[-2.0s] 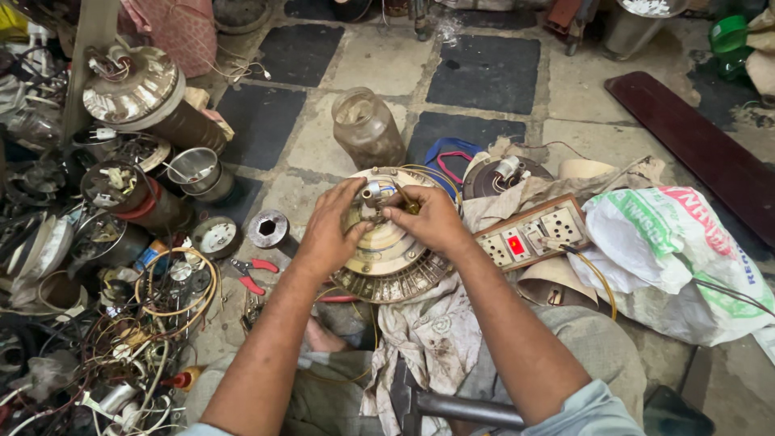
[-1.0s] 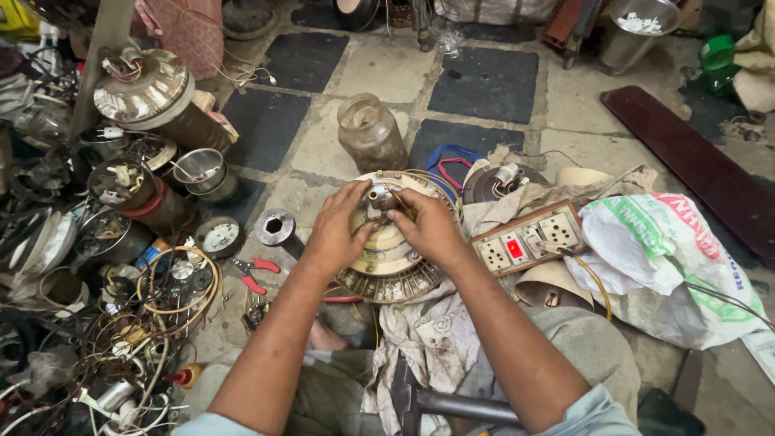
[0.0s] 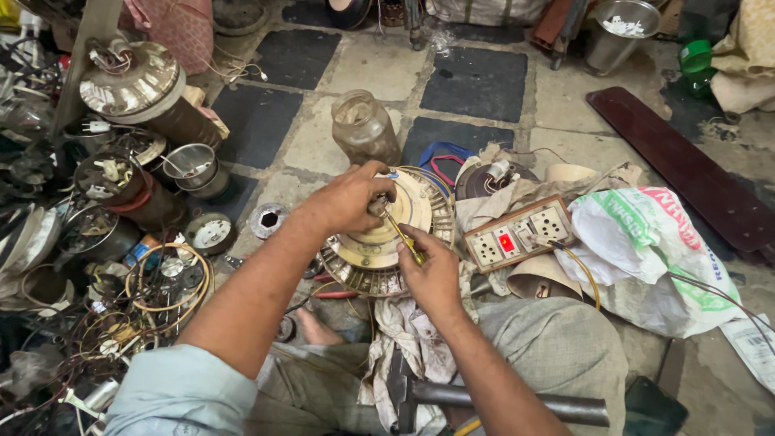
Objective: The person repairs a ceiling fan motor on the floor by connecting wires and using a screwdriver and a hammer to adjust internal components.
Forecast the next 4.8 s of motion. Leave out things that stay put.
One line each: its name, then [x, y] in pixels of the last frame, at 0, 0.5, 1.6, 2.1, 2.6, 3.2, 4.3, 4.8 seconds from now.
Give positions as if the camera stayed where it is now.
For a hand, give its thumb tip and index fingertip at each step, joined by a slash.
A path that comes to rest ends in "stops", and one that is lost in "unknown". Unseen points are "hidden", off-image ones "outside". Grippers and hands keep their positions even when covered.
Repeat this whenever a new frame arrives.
small yellow screwdriver: [404, 239] [398, 231] [398, 229] [399, 229] [398, 229] [400, 230] [393, 224] [394, 228]

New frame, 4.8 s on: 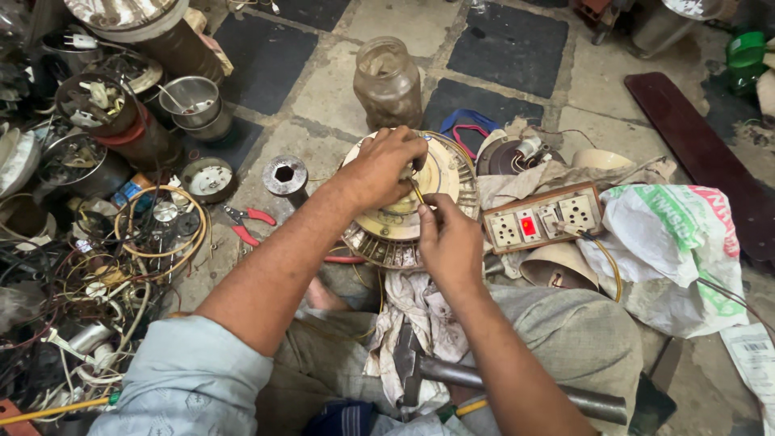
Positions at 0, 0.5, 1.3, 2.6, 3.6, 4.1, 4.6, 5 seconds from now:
small yellow screwdriver: [420, 197] [423, 195] [477, 180] [438, 188] [438, 194] [440, 194] [447, 191] [444, 170]
left hand: [406, 189]/[418, 160] [405, 186]/[421, 156] [407, 184]/[407, 117] [409, 213]/[402, 205] [404, 209]/[398, 201] [404, 205]/[397, 199] [390, 192]/[414, 129] [401, 182]/[412, 127]
right hand: [423, 209]/[428, 200] [420, 205]/[424, 201] [453, 186]/[452, 181] [412, 193]/[415, 198] [410, 186]/[414, 191] [412, 187]/[416, 187] [422, 179]/[426, 179] [418, 180]/[421, 183]

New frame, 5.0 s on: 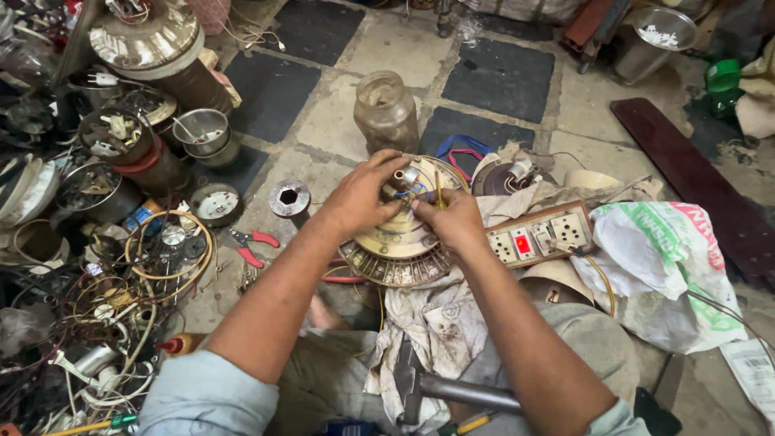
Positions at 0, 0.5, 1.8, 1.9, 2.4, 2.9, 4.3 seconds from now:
small yellow screwdriver: [438, 195] [441, 204] [420, 236] [416, 230] [417, 233] [419, 232] [414, 220]
left hand: [398, 207]/[407, 156] [392, 207]/[402, 156] [403, 207]/[389, 160] stops
right hand: [414, 204]/[417, 208] [420, 192]/[423, 196] [416, 242]/[427, 218] [414, 241]/[421, 221] [410, 239]/[418, 217] [415, 235]/[417, 218] [416, 229]/[421, 222]

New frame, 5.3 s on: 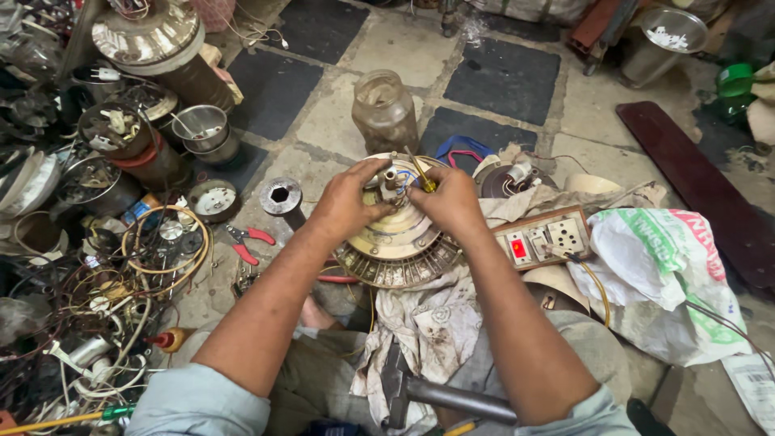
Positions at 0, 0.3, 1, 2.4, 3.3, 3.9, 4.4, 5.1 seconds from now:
small yellow screwdriver: [423, 174] [437, 186] [436, 192] [424, 190] [430, 192] [415, 237] [414, 237] [409, 221]
left hand: [389, 210]/[386, 157] [389, 211]/[387, 157] [386, 208]/[386, 157] [388, 209]/[388, 157] [391, 211]/[405, 172] stops
right hand: [411, 191]/[419, 182] [411, 189]/[413, 190] [409, 186]/[414, 185] [400, 195]/[406, 196] [402, 192]/[408, 196] [412, 246]/[419, 225] [409, 242]/[414, 221] [417, 245]/[411, 220]

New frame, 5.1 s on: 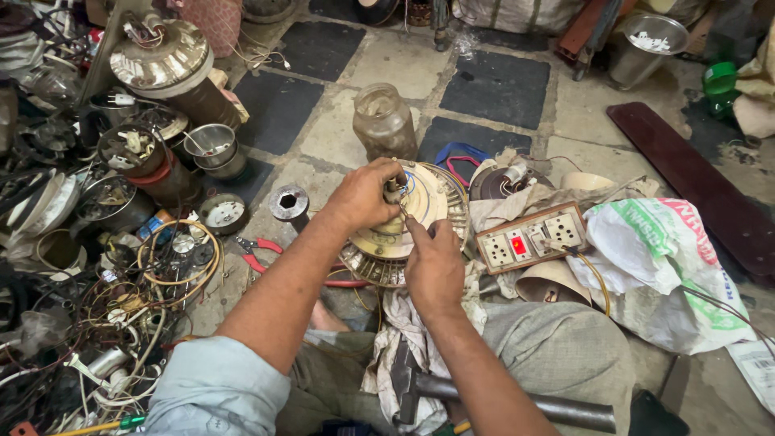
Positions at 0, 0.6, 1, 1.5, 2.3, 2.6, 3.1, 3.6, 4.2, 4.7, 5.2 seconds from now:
small yellow screwdriver: [408, 220] [411, 222] [412, 219] [411, 218] [429, 233] [424, 216] [426, 216] [437, 237] [467, 296] [422, 232] [417, 225]
left hand: [397, 209]/[400, 178] [396, 210]/[400, 177] [397, 209]/[402, 170] [395, 211]/[402, 172] [376, 204]/[409, 156] [372, 202]/[409, 150] [374, 199]/[408, 152] [380, 208]/[389, 148] [388, 220]/[372, 168] [408, 206]/[386, 171] [410, 202]/[387, 170]
right hand: [416, 243]/[410, 220] [411, 226]/[418, 222] [416, 224]/[418, 226] [410, 224]/[415, 223] [412, 202]/[412, 214] [405, 200]/[407, 209] [408, 195]/[411, 206] [433, 220]/[430, 210] [472, 299]/[467, 281] [417, 240]/[421, 219] [414, 231]/[415, 212]

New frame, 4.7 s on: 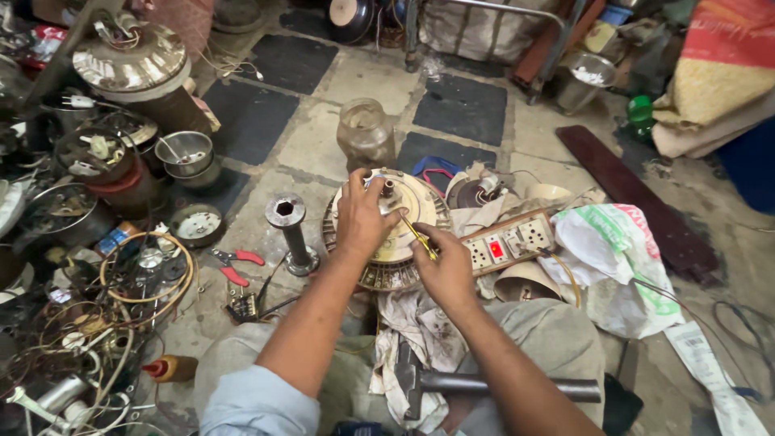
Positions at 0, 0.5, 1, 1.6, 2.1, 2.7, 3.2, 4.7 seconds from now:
small yellow screwdriver: [419, 237] [415, 230] [408, 221] [399, 216] [420, 285] [455, 362] [459, 376] hidden
thin yellow wire: [368, 322] [368, 322] [368, 322] [368, 322] [368, 322] [368, 322] hidden [255, 313]
left hand: [405, 213]/[384, 179] [404, 210]/[384, 180] [403, 208]/[385, 177] [398, 210]/[382, 183] [354, 233]/[339, 196] [258, 291]/[256, 291] [248, 258]/[253, 257] [164, 276]/[185, 270]
right hand: [416, 244]/[418, 225] [413, 236]/[413, 218] [412, 235]/[411, 218] [419, 224]/[414, 215] [420, 270]/[413, 273] [458, 381]/[453, 376] [458, 394]/[450, 386] [449, 430]/[426, 393]

